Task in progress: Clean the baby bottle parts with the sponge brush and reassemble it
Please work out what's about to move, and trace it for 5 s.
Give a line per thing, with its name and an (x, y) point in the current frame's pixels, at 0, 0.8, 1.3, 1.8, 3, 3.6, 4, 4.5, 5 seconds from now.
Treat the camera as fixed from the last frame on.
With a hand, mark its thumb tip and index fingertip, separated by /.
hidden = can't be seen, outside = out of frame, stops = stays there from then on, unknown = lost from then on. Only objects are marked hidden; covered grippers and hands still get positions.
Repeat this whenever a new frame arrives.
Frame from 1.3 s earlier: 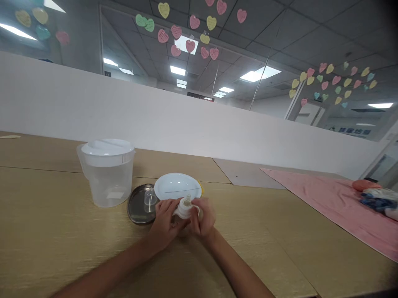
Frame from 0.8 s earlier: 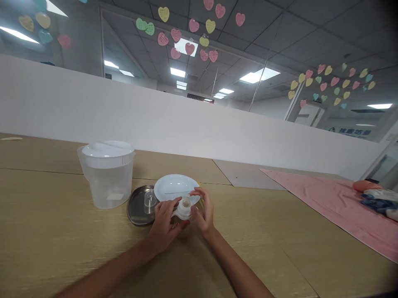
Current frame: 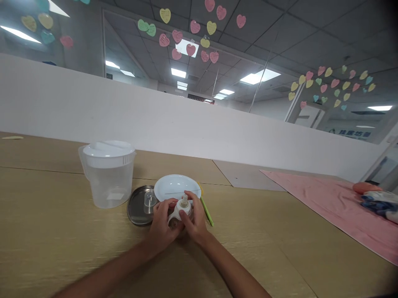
clear dome bottle cap: (150, 201) (150, 201) (147, 196) (183, 221) (187, 203) stops
left hand: (180, 218)/(178, 203) (169, 210)/(172, 195) (151, 192)/(142, 181) (175, 233)/(180, 224) (178, 219)/(183, 198) (179, 219)/(181, 199) (179, 220)/(181, 198) (180, 219)/(181, 202) (181, 218)/(179, 204)
right hand: (182, 212)/(185, 194) (181, 214)/(186, 197) (181, 213)/(186, 197) (182, 222)/(189, 206) (181, 211)/(184, 197) (182, 211)/(184, 202) (181, 211)/(186, 196) stops

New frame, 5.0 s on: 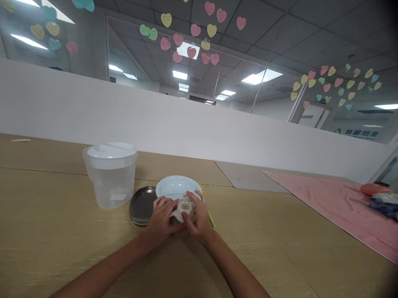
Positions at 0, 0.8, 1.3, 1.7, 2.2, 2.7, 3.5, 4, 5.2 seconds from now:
clear dome bottle cap: (187, 205) (188, 204) (190, 203) (199, 190) hidden hidden hidden hidden (175, 195)
white screw collar ring: (185, 209) (183, 212) (184, 211) (185, 211) (185, 210) (185, 208) (185, 205) (187, 203) (211, 183)
silicone nipple with straw: (187, 203) (186, 204) (186, 205) (186, 204) (186, 203) (186, 203) (186, 200) (189, 196) (217, 182)
left hand: (182, 218)/(180, 205) (185, 223)/(183, 206) (187, 224)/(183, 208) (188, 226)/(184, 206) (188, 226)/(184, 206) (186, 223)/(182, 198) (186, 222)/(181, 195) (186, 223)/(182, 197) (186, 224)/(184, 200)
right hand: (184, 214)/(187, 195) (187, 207)/(187, 192) (186, 211)/(192, 194) (193, 195)/(200, 183) (191, 203)/(188, 187) (186, 209)/(188, 192) (189, 209)/(190, 186) (189, 207)/(185, 194) (211, 185)/(212, 181)

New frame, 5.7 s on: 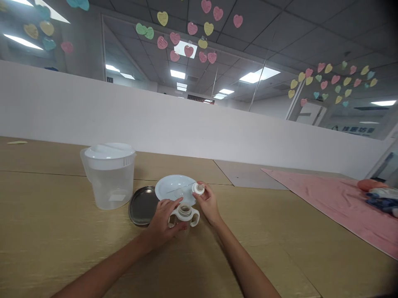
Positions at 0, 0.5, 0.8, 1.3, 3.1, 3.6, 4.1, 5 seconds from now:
white screw collar ring: (198, 190) (192, 196) (194, 195) (198, 192) (183, 200) stops
silicone nipple with straw: (201, 187) (193, 192) (196, 191) (202, 194) hidden hidden hidden hidden
translucent pitcher with white lid: (111, 175) (111, 175) (111, 175) (111, 175) (112, 175) hidden hidden (137, 168)
left hand: (186, 223)/(184, 200) (187, 224)/(186, 202) (186, 224)/(185, 203) (186, 224)/(185, 203) (134, 181)/(111, 170) unknown
right hand: (194, 193)/(197, 184) (189, 199)/(190, 188) (190, 197)/(194, 190) (197, 195)/(199, 192) (194, 196)/(191, 192) (194, 196)/(191, 193) (194, 196)/(191, 197) (193, 197)/(191, 202)

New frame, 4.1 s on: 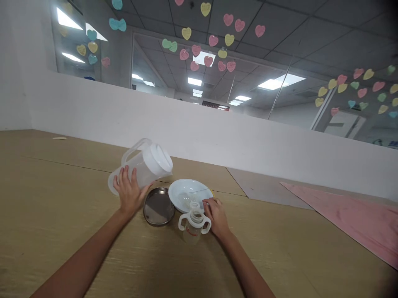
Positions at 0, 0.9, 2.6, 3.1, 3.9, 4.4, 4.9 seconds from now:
translucent pitcher with white lid: hidden (154, 169) hidden (133, 173) stops
right hand: (205, 203)/(202, 203) (205, 204)/(202, 209) (205, 204)/(202, 208) (219, 199)/(218, 195) (212, 210)/(212, 209) (217, 207)/(214, 205) (215, 207)/(213, 206)

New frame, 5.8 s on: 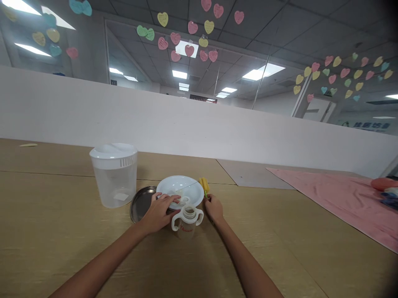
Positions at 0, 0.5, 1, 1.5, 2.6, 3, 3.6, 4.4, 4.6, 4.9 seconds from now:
silicone nipple with straw: hidden hidden hidden (171, 201) (165, 189) (164, 190) (167, 185) (166, 183) stops
yellow sponge brush with green handle: (205, 186) (204, 186) (204, 186) (204, 186) (193, 176) (178, 183) (177, 190) (175, 197) (175, 196) (183, 179)
left hand: (179, 210)/(182, 200) (179, 212)/(182, 202) (179, 211)/(177, 206) (179, 207)/(175, 199) (167, 187)/(171, 193) (170, 190)/(171, 194) (167, 190)/(170, 187) (166, 187)/(169, 185) (166, 187)/(168, 185) (167, 188)/(167, 188)
right hand: (206, 198)/(205, 198) (206, 198)/(205, 198) (206, 198)/(204, 198) (206, 198)/(204, 198) (209, 189)/(203, 190) (199, 193)/(194, 190) (196, 196)/(193, 194) (194, 198)/(190, 198) (194, 197)/(190, 197) (200, 191)/(197, 188)

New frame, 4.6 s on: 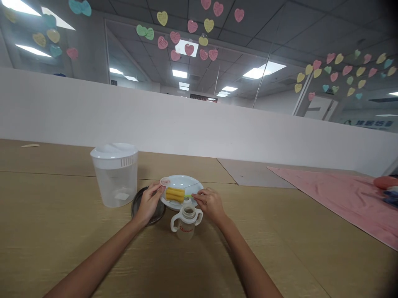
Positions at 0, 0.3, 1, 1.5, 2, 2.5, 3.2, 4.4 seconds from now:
silicone nipple with straw: (165, 182) (165, 180) (162, 180) (146, 177) (151, 189) (153, 192) (145, 195) (145, 195)
yellow sponge brush with green handle: (176, 195) (183, 179) (184, 179) (191, 174) (190, 174) (188, 177) (190, 183) (189, 182)
left hand: (166, 187)/(169, 185) (168, 187)/(167, 187) (163, 186)/(161, 184) (151, 178)/(149, 179) (159, 189)/(149, 195) (162, 190)/(160, 191) (176, 206)/(179, 196) (177, 199)/(177, 200)
right hand: (195, 197)/(191, 196) (201, 191)/(197, 187) (203, 190)/(199, 188) stops

